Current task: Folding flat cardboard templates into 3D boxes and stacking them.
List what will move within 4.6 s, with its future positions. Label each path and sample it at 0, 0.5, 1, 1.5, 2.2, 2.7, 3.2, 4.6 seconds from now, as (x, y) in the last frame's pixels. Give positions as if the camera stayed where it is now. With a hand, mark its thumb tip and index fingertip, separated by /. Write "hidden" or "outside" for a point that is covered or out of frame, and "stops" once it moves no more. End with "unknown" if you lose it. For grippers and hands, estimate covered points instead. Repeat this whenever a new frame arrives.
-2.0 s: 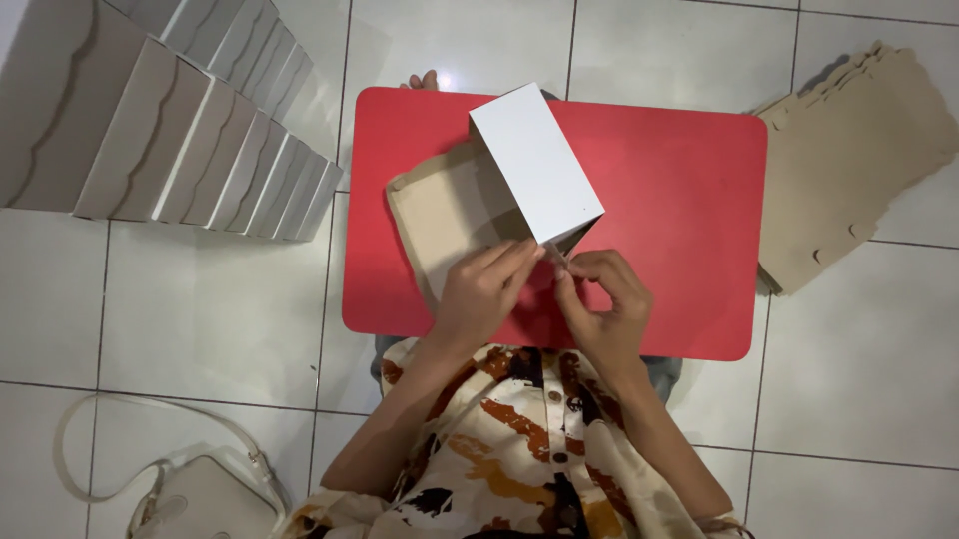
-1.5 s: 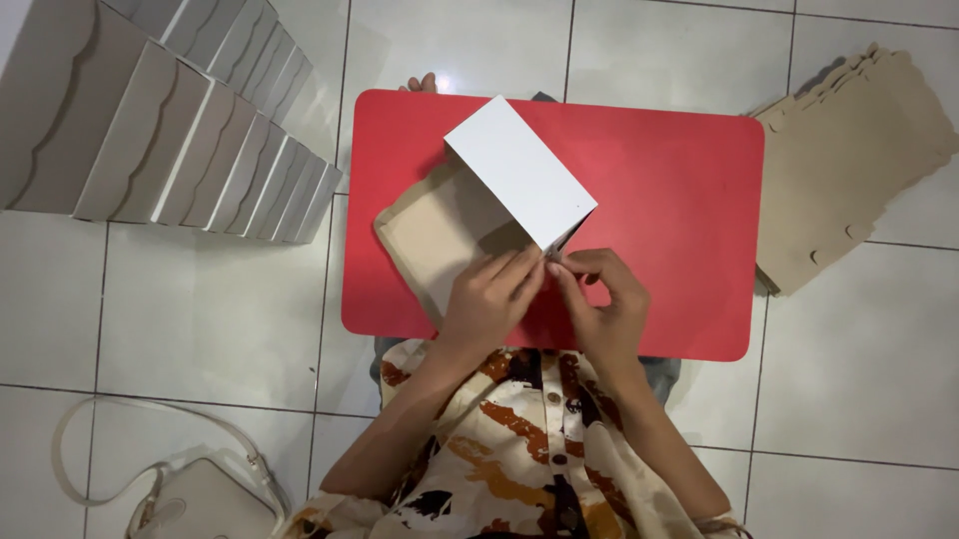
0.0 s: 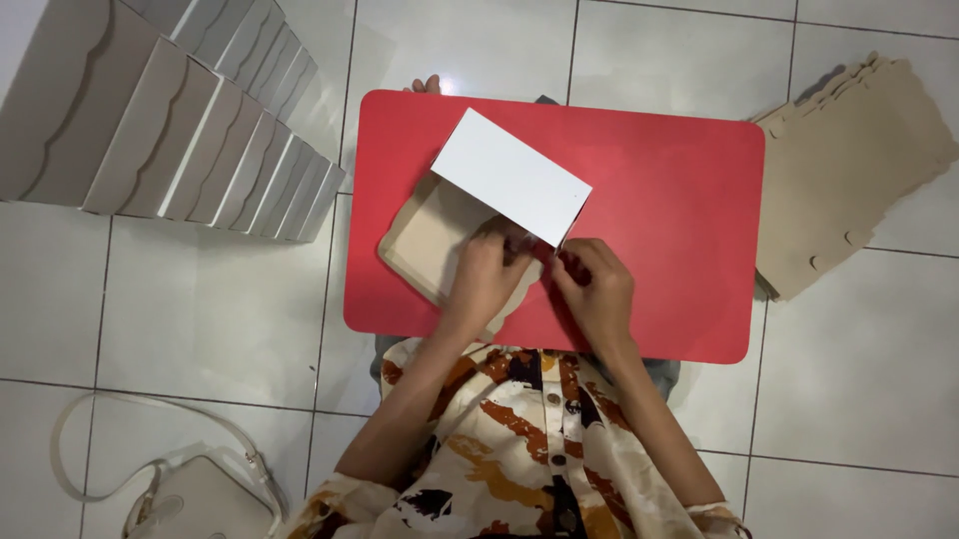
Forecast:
white cardboard box: (487, 207) (488, 198) (487, 190) (489, 183) (505, 192) (516, 192) (518, 183) (515, 207)
left hand: (530, 254)/(517, 248) (531, 250)/(524, 246) (538, 250)/(531, 244) (540, 254)/(540, 245) (480, 310)/(475, 305) (511, 280)/(515, 265) (506, 286)/(538, 256) (539, 292)/(456, 159)
right hand: (556, 259)/(562, 251) (550, 254)/(553, 248) (551, 254)/(554, 248) (543, 248)/(548, 242) (514, 305)/(512, 294) (525, 288)/(533, 288) (556, 272)/(551, 272) (553, 277)/(549, 276)

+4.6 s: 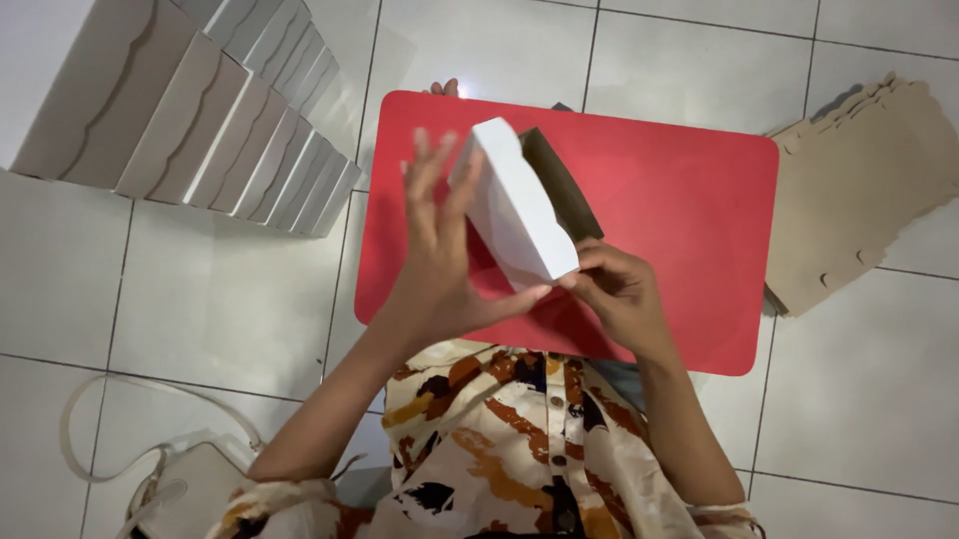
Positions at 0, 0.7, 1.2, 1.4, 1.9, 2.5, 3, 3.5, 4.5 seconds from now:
white cardboard box: (532, 207) (540, 213) (554, 211) (558, 212) (589, 264) (581, 309) (568, 308) (545, 263) (499, 236)
left hand: (552, 291)/(478, 157) (554, 299)/(557, 156) (556, 308)/(544, 146) (554, 313)/(540, 145) (549, 362)/(572, 210) (567, 331)/(547, 185) (543, 310)/(526, 175) (579, 308)/(590, 212) (454, 246)/(426, 208)
right hand: (565, 278)/(561, 277) (568, 289)/(579, 235) (581, 281)/(594, 236) (587, 292)/(592, 252) (688, 298)/(712, 194) (599, 310)/(632, 254) (602, 311)/(618, 278) (616, 317)/(602, 246) (548, 225)/(558, 189)

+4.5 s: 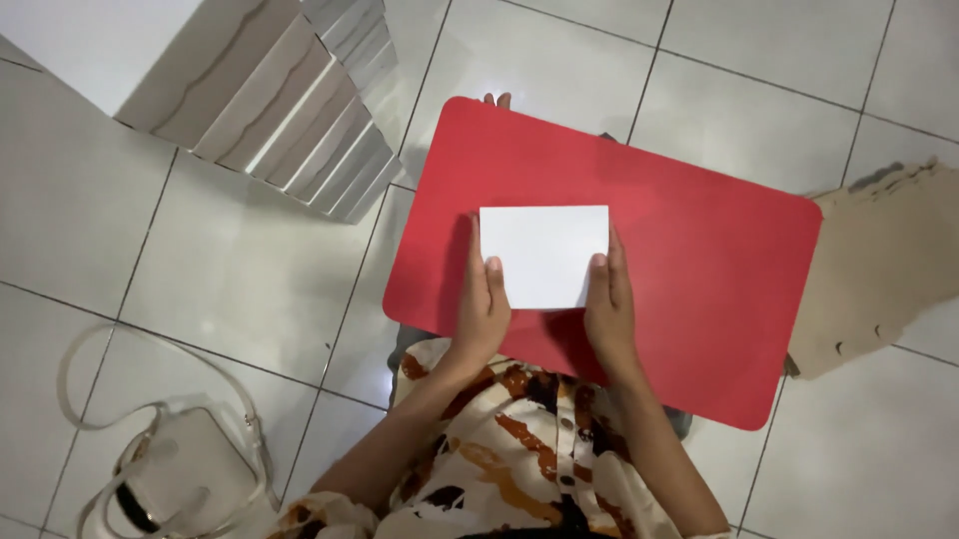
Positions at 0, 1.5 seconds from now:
white cardboard box: (544, 256) outside
left hand: (499, 259)/(476, 217) outside
right hand: (597, 254)/(609, 220) outside

